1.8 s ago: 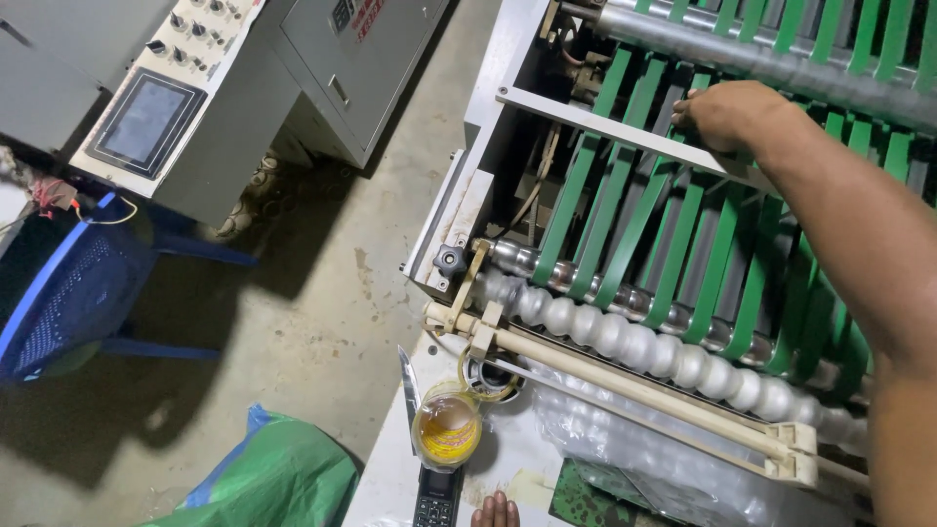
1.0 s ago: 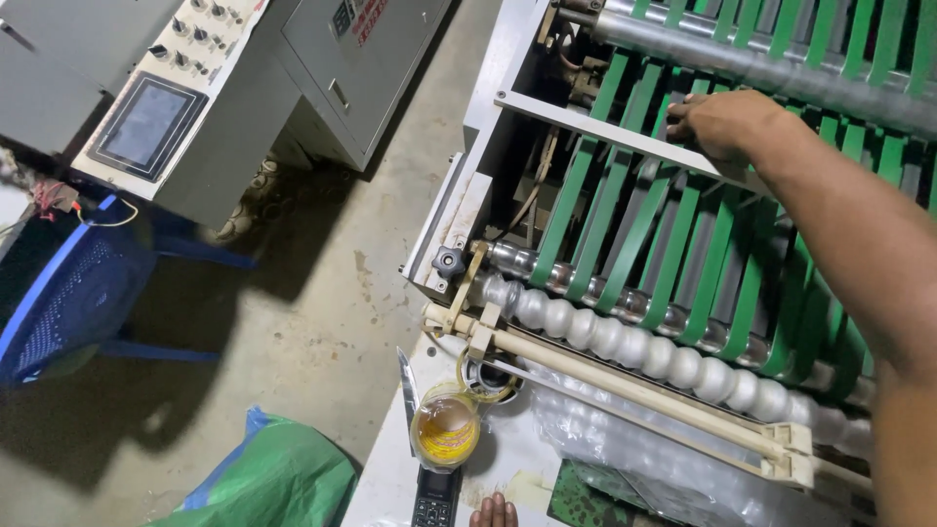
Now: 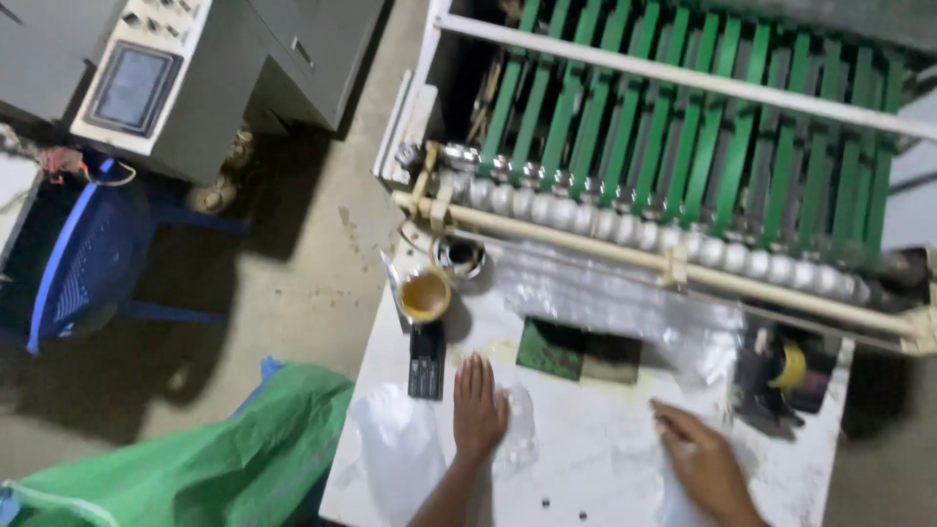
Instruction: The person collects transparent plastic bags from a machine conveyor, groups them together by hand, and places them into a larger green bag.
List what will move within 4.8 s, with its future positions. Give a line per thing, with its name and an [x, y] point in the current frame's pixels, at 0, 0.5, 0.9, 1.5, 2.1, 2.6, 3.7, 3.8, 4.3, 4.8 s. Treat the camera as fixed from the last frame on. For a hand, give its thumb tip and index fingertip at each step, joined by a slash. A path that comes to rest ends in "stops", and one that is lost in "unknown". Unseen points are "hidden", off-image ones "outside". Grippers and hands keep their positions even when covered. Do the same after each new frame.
loose bunch of clear plastic bags: [615, 307] [615, 307] [615, 307] [615, 307] [615, 307] [604, 299] [711, 507] [686, 525] [571, 467] [563, 446]
small bunch of clear plastic bags: hidden hidden hidden hidden hidden hidden [552, 470] [549, 449] [581, 481] [622, 522]
wrinkled clear plastic bag: [512, 432] [512, 432] [505, 432] [522, 469] stops
left hand: [504, 392]/[486, 362] [508, 416]/[496, 385] [483, 447]/[485, 434] [507, 459]/[495, 449] [479, 288]/[487, 306] [544, 280]/[525, 270] [537, 460]/[535, 444] [539, 441]/[534, 427] [485, 432]/[490, 431] [626, 520]/[609, 503]
right hand: [661, 430]/[653, 407] outside/[628, 514] outside/[767, 514] [703, 465]/[709, 446] [700, 355]/[704, 365] [673, 319]/[696, 329] outside/[747, 483] outside/[715, 489] [599, 476]/[597, 441] [627, 511]/[634, 487]

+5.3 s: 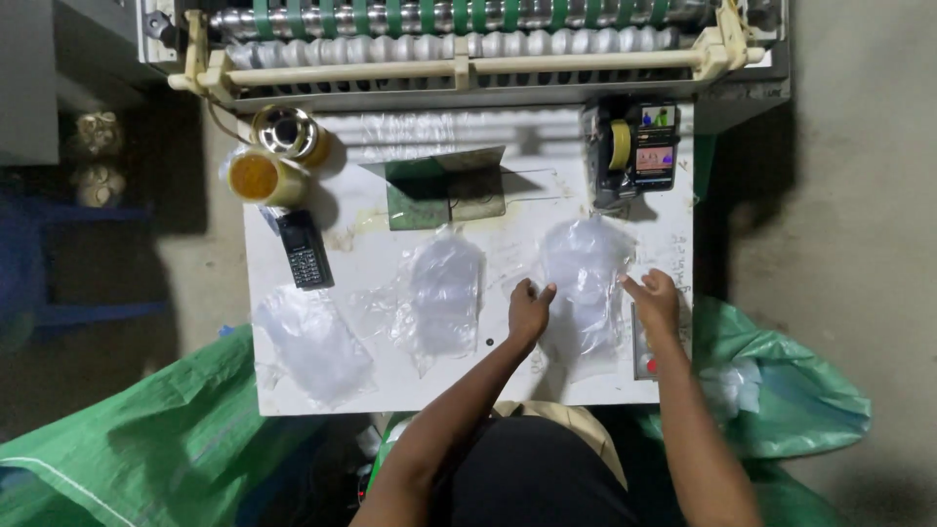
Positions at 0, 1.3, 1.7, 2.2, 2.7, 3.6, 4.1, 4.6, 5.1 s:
flat stack of clear plastic bags: [584, 290] [584, 290] [584, 290] [584, 290] [584, 290] [588, 303] [558, 387] [544, 426] [555, 319]
loose bunch of clear plastic bags: [445, 293] [461, 314] [465, 310] [205, 408] hidden hidden hidden hidden hidden
left hand: [554, 282]/[527, 282] [442, 292]/[434, 301] [473, 294]/[477, 288] [219, 424]/[213, 425] [251, 408]/[203, 422] [575, 322]/[556, 302] [519, 397]/[523, 388] [551, 381]/[555, 380] [542, 337]/[549, 331]
right hand: [620, 273]/[655, 271] [441, 338]/[447, 289] [452, 334]/[456, 282] [448, 321]/[442, 310] [491, 330]/[490, 304] [582, 313]/[593, 291] [581, 414]/[552, 361] [600, 431]/[528, 395] [559, 331]/[556, 324]

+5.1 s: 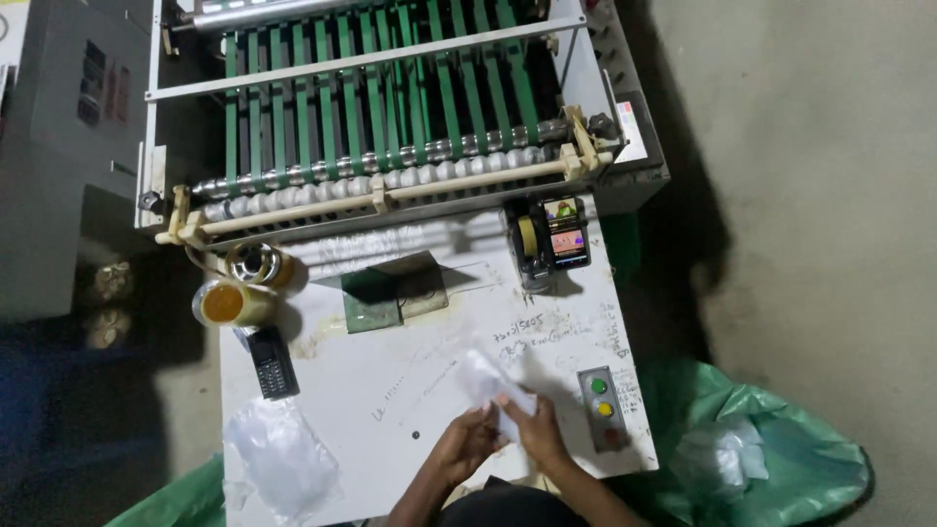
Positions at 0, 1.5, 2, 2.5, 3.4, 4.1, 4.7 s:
flat stack of clear plastic bags: [493, 389] hidden hidden [456, 381] [417, 387] [403, 425] [390, 447]
single clear plastic bag: hidden hidden hidden hidden hidden [307, 464] [347, 446]
right hand: [500, 401]/[500, 396] [632, 126]/[636, 107] [642, 113]/[652, 83] [604, 369]/[636, 360] [427, 417]/[434, 392] [417, 435]/[418, 403] [402, 449]/[408, 437]

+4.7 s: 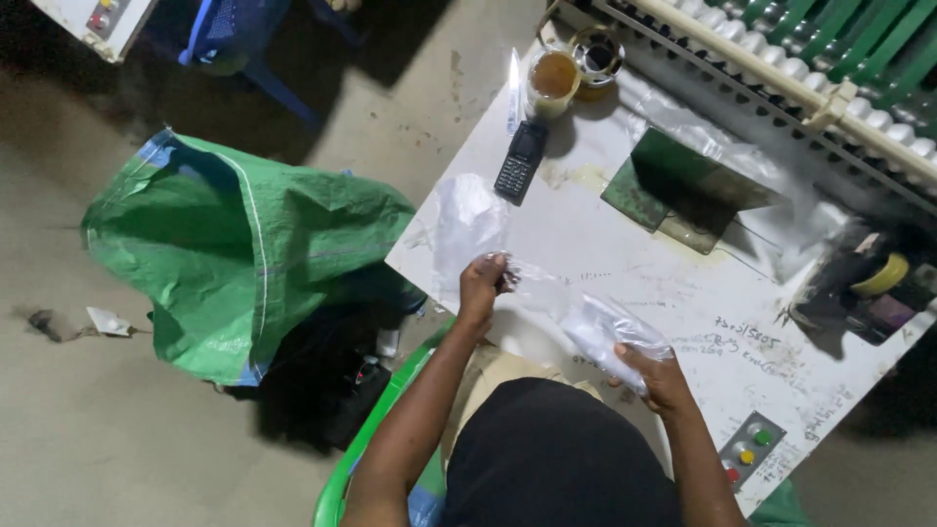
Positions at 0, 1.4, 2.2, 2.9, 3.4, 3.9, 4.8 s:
flat stack of clear plastic bags: [615, 337] [722, 389] [645, 379] [639, 322] [679, 337] [672, 329] [716, 332]
single clear plastic bag: [536, 287] [604, 330] [676, 286] [648, 300] hidden hidden hidden
left hand: [503, 257]/[506, 259] [606, 305]/[607, 313] [641, 284]/[627, 274] [588, 310]/[583, 309] [605, 307]/[602, 306] [635, 325]/[636, 325] [712, 326]/[709, 324]
right hand: [612, 343]/[616, 336] [714, 405]/[727, 398] [658, 394]/[654, 364] [671, 359]/[658, 322] [676, 340]/[675, 340] [672, 340]/[671, 329] [712, 355]/[724, 327]

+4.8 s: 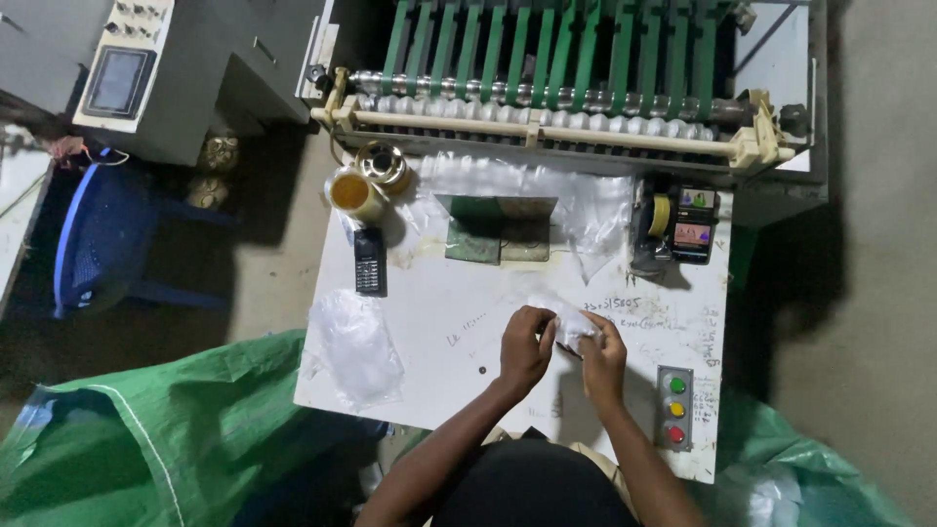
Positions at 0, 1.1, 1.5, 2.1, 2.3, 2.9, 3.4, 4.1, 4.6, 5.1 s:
flat stack of clear plastic bags: [568, 322] [521, 352] [513, 338] [563, 360] [537, 384] [522, 401] [521, 408] [515, 372] [502, 342] [506, 357]
left hand: [556, 320]/[555, 319] [534, 381]/[532, 353] [515, 363]/[515, 334] [536, 366]/[539, 367] [520, 353]/[522, 356] [516, 377]/[513, 368] [518, 397]/[514, 393] [506, 368]/[497, 367] [501, 354]/[500, 353] [525, 364]/[521, 371]
right hand: [580, 342]/[578, 314] [561, 349]/[566, 343] [516, 379]/[519, 344] [579, 362]/[576, 337] [563, 376]/[563, 368] [533, 380]/[527, 370] [528, 393]/[535, 395] [638, 295]/[635, 293] [661, 261]/[657, 280] [532, 350]/[539, 365]

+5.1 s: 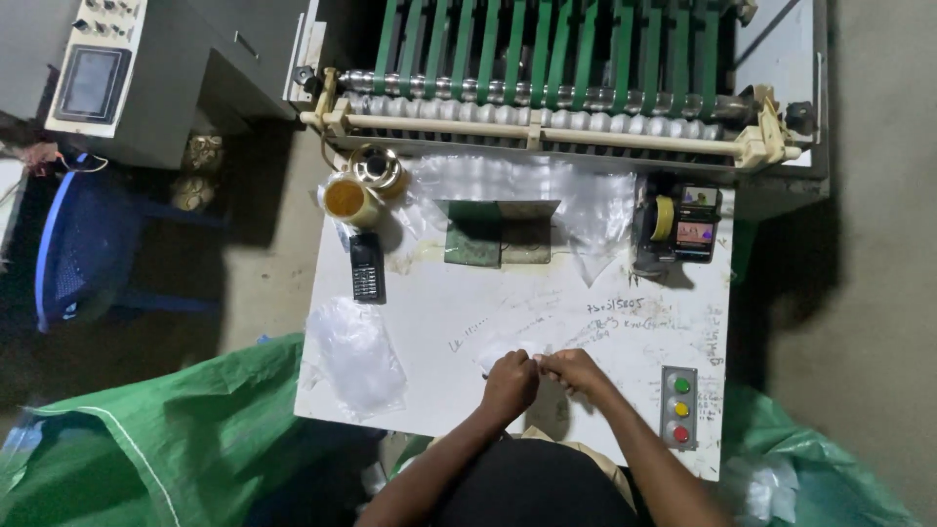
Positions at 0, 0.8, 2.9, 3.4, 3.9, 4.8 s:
flat stack of clear plastic bags: [512, 362] [834, 513] hidden hidden hidden hidden
left hand: [532, 368]/[528, 375] [561, 386]/[551, 377] unknown
right hand: [539, 354]/[546, 369] [844, 517]/[843, 509] unknown

